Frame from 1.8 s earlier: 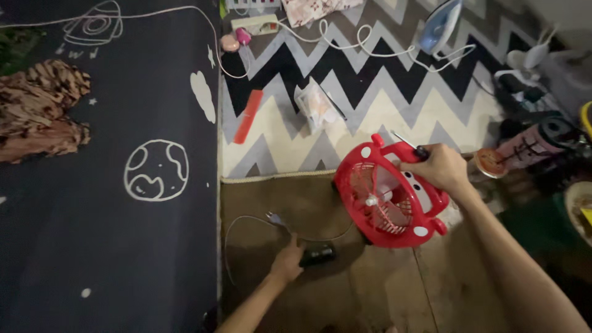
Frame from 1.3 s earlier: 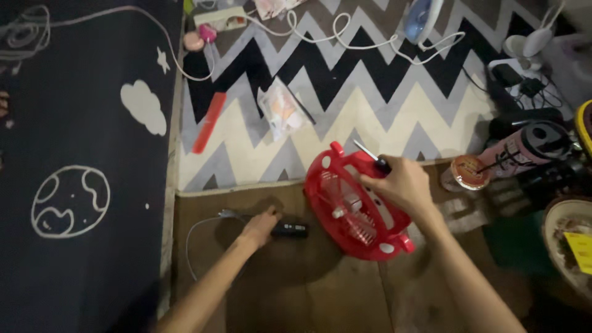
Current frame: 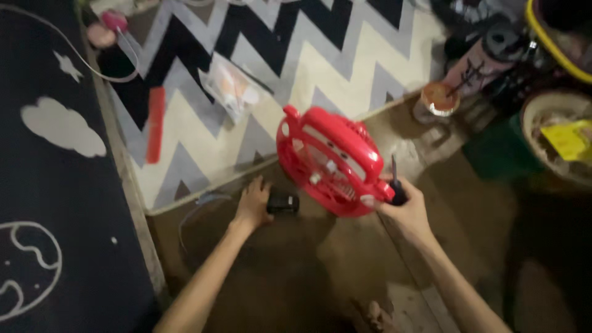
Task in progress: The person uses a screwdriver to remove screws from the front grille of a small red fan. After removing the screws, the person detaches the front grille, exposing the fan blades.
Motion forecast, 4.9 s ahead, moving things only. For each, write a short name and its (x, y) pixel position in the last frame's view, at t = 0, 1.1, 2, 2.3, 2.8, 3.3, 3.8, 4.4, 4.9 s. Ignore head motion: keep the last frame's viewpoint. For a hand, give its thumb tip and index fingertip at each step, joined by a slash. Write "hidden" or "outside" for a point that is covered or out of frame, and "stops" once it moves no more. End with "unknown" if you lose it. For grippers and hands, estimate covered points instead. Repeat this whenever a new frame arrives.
small red fan: (331, 162) (325, 167) (309, 184) (302, 180) (300, 179) (303, 182) (313, 181) (314, 178) (317, 178)
black-handled screwdriver: (396, 185) (378, 227) (359, 225) (345, 275) (313, 240) (303, 226) (311, 218) (306, 229) (284, 222)
black handheld device: (280, 203) (241, 199) stops
left hand: (271, 219)/(271, 182) (327, 158)/(323, 146) (264, 184)/(278, 174) (247, 181)/(263, 171) (244, 177)/(265, 168) (248, 188)/(267, 178) (256, 195)/(275, 187) (257, 191)/(275, 183) (267, 192)/(280, 180)
right hand: (367, 203)/(376, 182) (349, 219)/(358, 195) (367, 237)/(352, 213) (357, 248)/(345, 240) (322, 246)/(318, 241) (311, 237)/(305, 215) (323, 226)/(321, 215) (315, 241)/(312, 223) (296, 238)/(288, 221)

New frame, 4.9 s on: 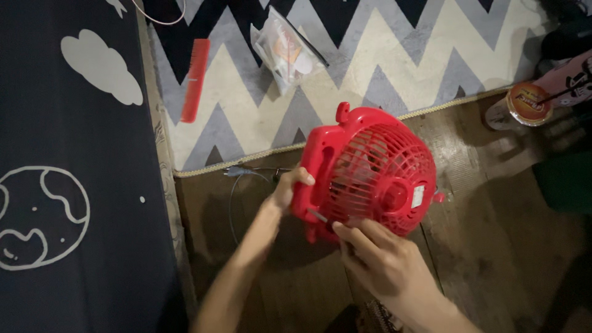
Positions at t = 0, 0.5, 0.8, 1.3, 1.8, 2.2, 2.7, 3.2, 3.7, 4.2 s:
black-handled screwdriver: (333, 226) (361, 217) (375, 219) (388, 204) (401, 201) stops
left hand: (308, 179)/(323, 167) (328, 167)/(342, 147) (346, 159)/(356, 125) (360, 141)/(362, 119) (375, 139)/(372, 121) (375, 135)/(361, 114) (374, 138)/(346, 102) (377, 138)/(359, 105) (372, 136)/(357, 106) (371, 136)/(359, 104)
right hand: (344, 247)/(339, 226) (371, 224)/(373, 215) (387, 225)/(386, 224) (393, 221)/(404, 204) (400, 208)/(410, 221) (400, 200)/(405, 211) (403, 207)/(402, 192) (408, 212)/(412, 183) (410, 214)/(416, 191) (408, 214)/(408, 196)

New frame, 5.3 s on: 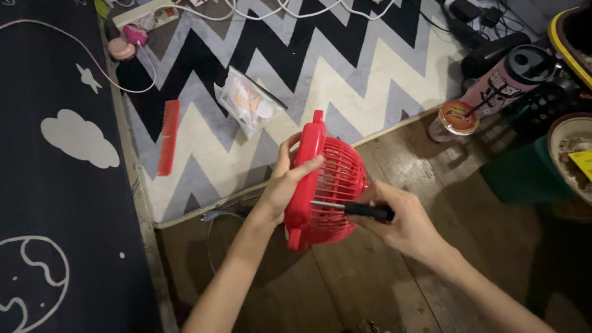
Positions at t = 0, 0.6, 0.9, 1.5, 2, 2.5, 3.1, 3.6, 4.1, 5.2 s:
small red fan: (324, 185) (323, 185) (323, 185) (324, 184) (325, 184) (326, 183) (327, 184) (324, 184) (323, 182) (340, 188)
black-handled screwdriver: (352, 209) (350, 210) (354, 206) (351, 207) (352, 209) (358, 203) (356, 207) (352, 204) (358, 207) (411, 219)
left hand: (318, 158)/(303, 134) (316, 154)/(305, 135) (313, 154)/(304, 136) (313, 153)/(303, 137) (302, 170)/(299, 147) (304, 169)/(300, 146) (299, 170)/(300, 147) (296, 170)/(295, 147) (302, 232)/(329, 216) (335, 216)/(323, 188)
right hand: (353, 217)/(360, 205) (360, 212)/(357, 201) (364, 211)/(363, 194) (372, 203)/(366, 196) (384, 195)/(369, 196) (379, 203)/(377, 189) (378, 212)/(375, 204) (384, 196)/(373, 192) (379, 200)/(373, 190) (425, 235)/(413, 219)

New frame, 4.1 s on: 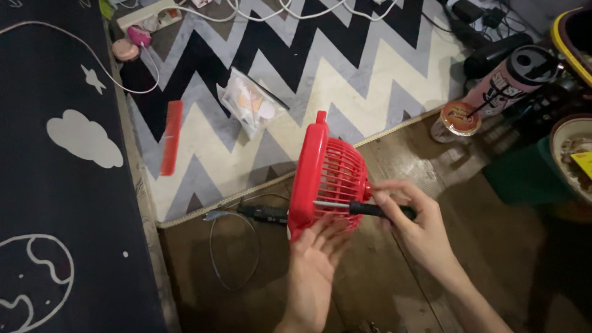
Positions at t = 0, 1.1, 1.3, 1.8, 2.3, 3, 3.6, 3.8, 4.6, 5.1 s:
small red fan: (326, 183) (343, 189) (343, 189) (340, 189) (347, 189) (333, 188) (322, 206) (320, 210) (325, 211) (312, 195)
black-handled screwdriver: (361, 208) (413, 220) (419, 195) (383, 178) (385, 183) (376, 182) (359, 187) (348, 185) (315, 204) (343, 193)
left hand: (304, 233)/(332, 217) (337, 217)/(326, 189) (335, 217)/(319, 182) (334, 220)/(322, 179) (370, 184)/(328, 134) (308, 200)/(306, 152) (272, 226)/(278, 185) (269, 231)/(279, 190) (272, 227)/(283, 190) (287, 220)/(288, 167)
right hand: (382, 201)/(376, 191) (428, 236)/(415, 220) (392, 211)/(401, 212) (343, 203)/(371, 202) (397, 185)/(375, 194) (386, 194)/(383, 176) (363, 200)/(363, 177) (352, 199)/(354, 174) (322, 219)/(320, 194) (346, 195)/(341, 193)

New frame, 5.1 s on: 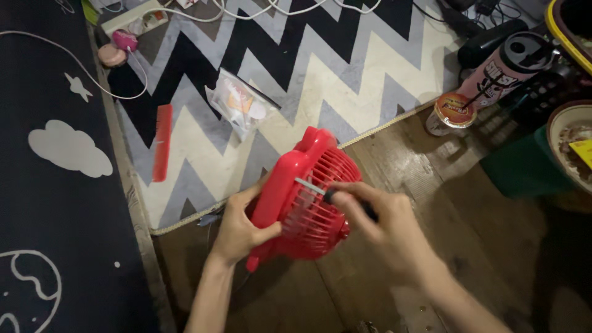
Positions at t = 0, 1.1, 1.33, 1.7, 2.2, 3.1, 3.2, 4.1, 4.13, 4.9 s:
small red fan: (303, 199) (310, 196) (309, 192) stops
black-handled screwdriver: (333, 196) (357, 173) (356, 168) (357, 161) (361, 165) stops
left hand: (280, 225)/(279, 171) (307, 200)/(305, 146) (309, 193)/(305, 144) (311, 183)/(309, 138) (310, 184)/(310, 141) (313, 188)/(310, 143) (313, 188)/(311, 142) (319, 188)/(311, 141) stops
right hand: (336, 199)/(332, 196) (361, 183)/(362, 178) (361, 176)/(364, 168) (361, 168)/(360, 165) (369, 164)/(364, 178) (365, 169)/(370, 183) (368, 165)/(375, 189) (373, 165)/(373, 177) (375, 161)/(374, 180) (368, 173)/(379, 175)

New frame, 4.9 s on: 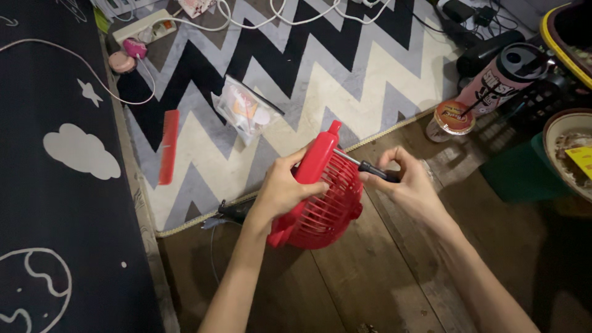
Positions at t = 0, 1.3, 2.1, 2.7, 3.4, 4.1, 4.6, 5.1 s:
small red fan: (316, 190) (319, 190) (315, 187) (306, 193) (289, 201) (286, 203) stops
black-handled screwdriver: (366, 167) (371, 171) (389, 179) (391, 184) (384, 233) (348, 231) (342, 233) (348, 234)
left hand: (325, 189)/(317, 141) (330, 189)/(321, 141) (315, 181)/(311, 137) (257, 203)/(258, 172) (241, 193)/(240, 180) (240, 203)/(238, 188) stops
right hand: (371, 173)/(382, 176) (373, 178)/(381, 170) (381, 177)/(385, 169) (397, 182)/(377, 189) (391, 240)/(391, 228) (345, 238)/(354, 232) (357, 246)/(347, 235) (353, 241)/(351, 229)

